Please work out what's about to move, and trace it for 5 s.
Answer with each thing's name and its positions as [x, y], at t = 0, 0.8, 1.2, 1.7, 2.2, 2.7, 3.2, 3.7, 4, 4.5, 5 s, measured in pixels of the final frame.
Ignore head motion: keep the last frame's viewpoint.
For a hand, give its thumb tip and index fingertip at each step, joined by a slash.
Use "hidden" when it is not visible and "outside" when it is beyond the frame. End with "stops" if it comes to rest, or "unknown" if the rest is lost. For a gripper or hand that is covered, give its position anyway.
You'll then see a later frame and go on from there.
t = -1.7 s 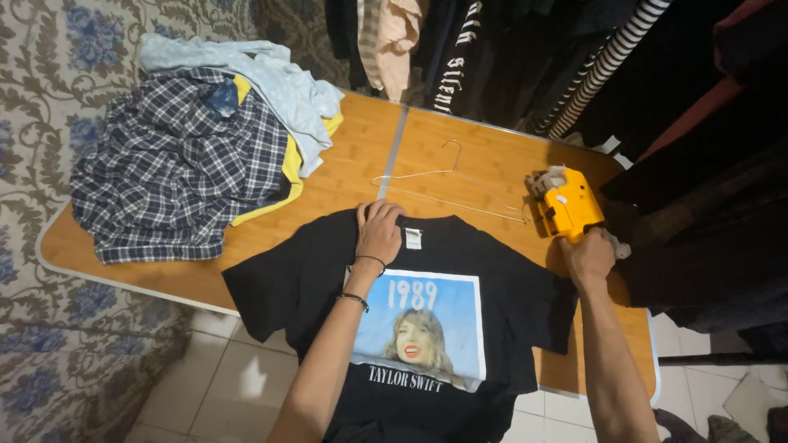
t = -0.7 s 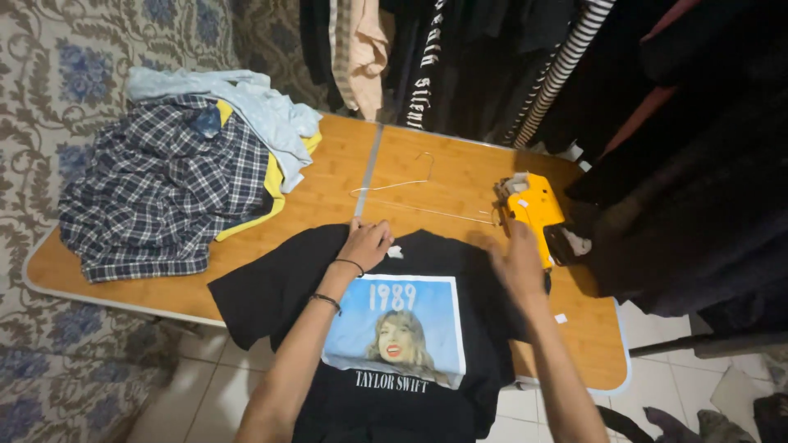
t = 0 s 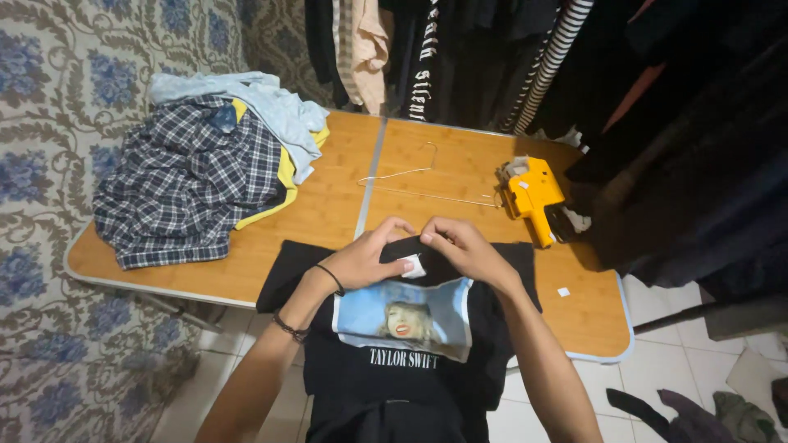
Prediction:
black Taylor Swift T-shirt: [401, 320] outside [407, 408] [403, 320] [385, 298] [381, 307] [377, 310] [379, 317] [387, 312] [388, 319] [380, 317]
white wire hanger: [431, 183] [431, 183] [431, 183] [431, 183] [422, 174] [424, 178] [423, 183] [428, 172] [460, 146] [509, 124] [530, 174]
left hand: [411, 267]/[410, 237] [390, 436]/[393, 422] [406, 394]/[404, 375] [382, 276]/[373, 277] [367, 244]/[374, 238] [365, 241]/[371, 238] [358, 245]/[367, 241] [358, 251]/[367, 248] [372, 247]/[381, 244] [382, 264]/[398, 249] [359, 250]/[383, 232]
right hand: [423, 236]/[427, 243] outside/[409, 425] [436, 397]/[432, 377] [412, 270]/[409, 264] [427, 162]/[435, 161] [424, 165]/[432, 168] [434, 178]/[440, 176] [437, 173]/[442, 173] [452, 140]/[454, 138] [550, 134]/[536, 130] [584, 181]/[570, 182]

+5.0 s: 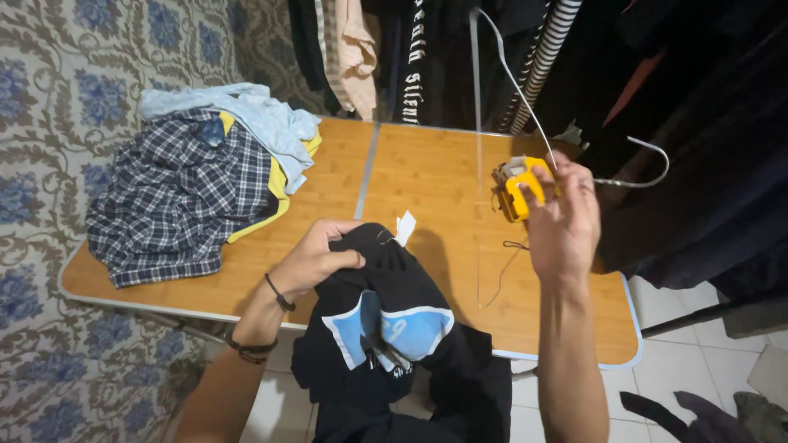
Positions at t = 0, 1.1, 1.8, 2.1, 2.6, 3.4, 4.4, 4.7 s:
black Taylor Swift T-shirt: [384, 327] [387, 332] [404, 337] [406, 338] [406, 336] [409, 336] [425, 138] [463, 61]
white wire hanger: [523, 172] [425, 223] [444, 249] [449, 246] [452, 258] [453, 238] [423, 76] [450, 17]
left hand: [359, 261]/[382, 241] [374, 276]/[389, 257] [330, 254]/[329, 250] [333, 264]/[332, 257] [359, 257]/[349, 241] [350, 248]/[352, 231] [350, 102]/[357, 102] [339, 71]/[359, 82]
right hand: [578, 175]/[564, 178] [443, 174]/[440, 198] [468, 212]/[472, 223] [478, 210]/[480, 221] [446, 238]/[455, 240] [493, 253]/[498, 226] [518, 51]/[514, 38] outside

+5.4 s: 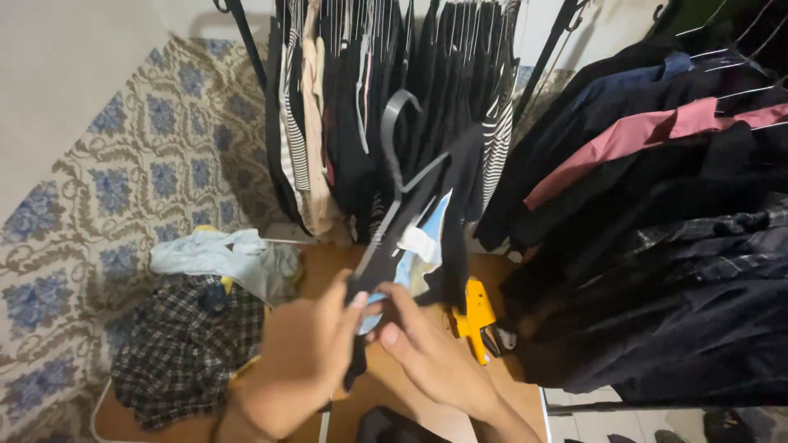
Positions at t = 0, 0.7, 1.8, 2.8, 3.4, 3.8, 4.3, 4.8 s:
black Taylor Swift T-shirt: [419, 258] [410, 272] [465, 339] [469, 326] [484, 335] [481, 337] [476, 332] [473, 333]
white wire hanger: [404, 207] [476, 230] [506, 289] [513, 282] [542, 275] [538, 284] [545, 290] [533, 294]
left hand: [358, 302]/[353, 277] [438, 341]/[426, 283] [441, 84]/[412, 81] [458, 104]/[457, 76] [439, 123]/[449, 94] [464, 101]/[461, 76] [471, 112]/[464, 85] [503, 125]/[500, 95]
right hand: [385, 329]/[383, 292] [440, 286]/[432, 296] [518, 384]/[516, 375] [518, 352]/[515, 349] [546, 364]/[539, 360] [543, 363]/[535, 351] [544, 379]/[536, 369] [535, 372]/[528, 372]

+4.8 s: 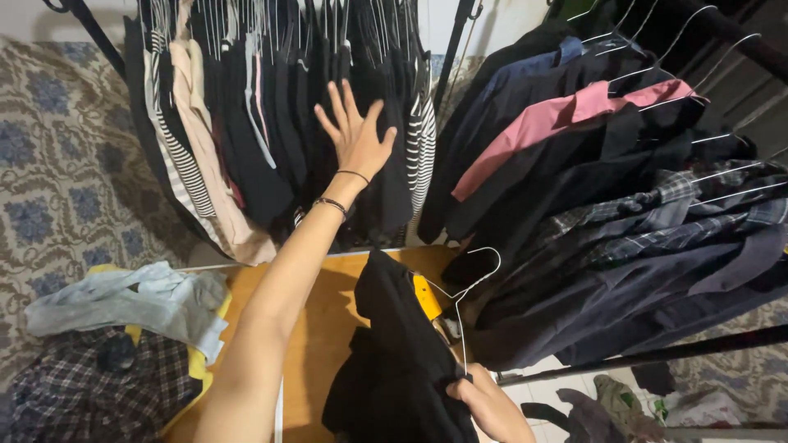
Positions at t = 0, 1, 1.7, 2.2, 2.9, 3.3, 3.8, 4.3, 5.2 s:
black Taylor Swift T-shirt: [394, 359] [400, 360] [410, 360] [406, 356] [409, 349] [407, 346] [402, 344] [403, 350] [399, 350]
black and white striped shirt: [420, 145] [420, 145] [420, 145] [420, 145] [420, 145] [435, 142] [444, 147] [432, 149] [415, 148]
left hand: [391, 133]/[381, 102] [354, 127]/[353, 82] [322, 112]/[323, 92] [378, 123]/[379, 86] [405, 154]/[413, 117] [418, 91]/[389, 64] [441, 83]/[430, 56] [429, 78]/[419, 48] [418, 59]/[406, 45]
right hand: [457, 390]/[452, 388] [456, 390]/[454, 366] [466, 399]/[457, 383] [463, 406]/[462, 394] [463, 404]/[462, 395] [462, 400]/[458, 391] [457, 403]/[450, 393] [454, 407]/[446, 401] [449, 411]/[445, 406]

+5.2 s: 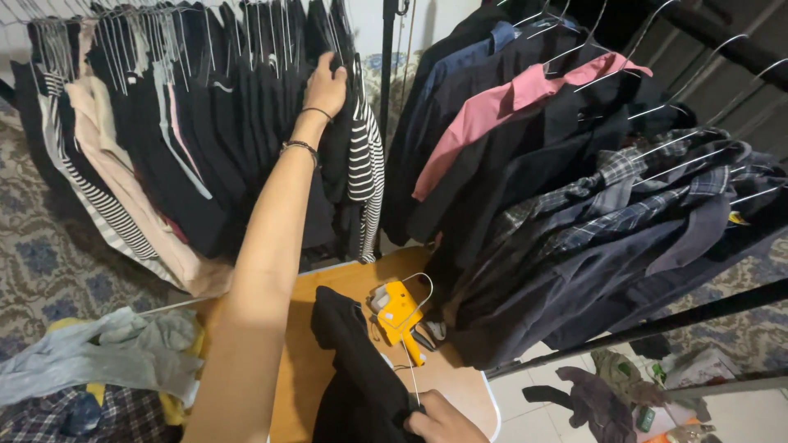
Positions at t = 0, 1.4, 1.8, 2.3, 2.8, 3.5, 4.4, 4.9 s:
black Taylor Swift T-shirt: [361, 375] [360, 379] [373, 354] [335, 202] [297, 111] [303, 99] [301, 91] [294, 82]
white wire hanger: [399, 330] [394, 335] [415, 285] [243, 35] [273, 1] outside outside outside
left hand: [343, 65]/[329, 51] [346, 70]/[341, 64] [335, 100]/[328, 75] [272, 111]/[267, 103] [258, 118]/[259, 103] [266, 108]/[255, 62] [289, 113]/[266, 78] [292, 138]/[266, 103]
right hand: [418, 433]/[414, 428] [412, 434]/[415, 435] [451, 379]/[447, 371] [336, 99]/[351, 115] [306, 54]/[323, 67] [282, 37]/[300, 49] [299, 105]/[310, 95] [290, 93]/[303, 65]

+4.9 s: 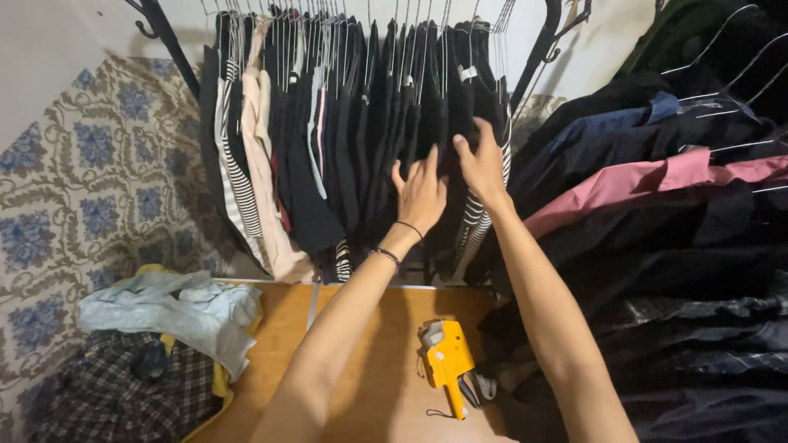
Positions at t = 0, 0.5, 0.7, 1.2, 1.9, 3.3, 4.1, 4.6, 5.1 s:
black Taylor Swift T-shirt: [464, 129] [464, 124] [464, 120] [465, 117] [462, 139] [448, 130] [454, 137] stops
left hand: [442, 179]/[433, 143] [437, 176]/[434, 137] [438, 171]/[429, 134] [432, 172]/[430, 135] [429, 182]/[427, 133] [426, 186]/[431, 138] [430, 189]/[432, 138] stops
right hand: [457, 139]/[477, 116] [440, 130]/[446, 133] [438, 130]/[443, 132] [445, 130]/[451, 133] [480, 118]/[494, 112] [449, 117]/[454, 112] [486, 124]/[493, 103] [479, 128]/[480, 98] [471, 110]/[481, 93]

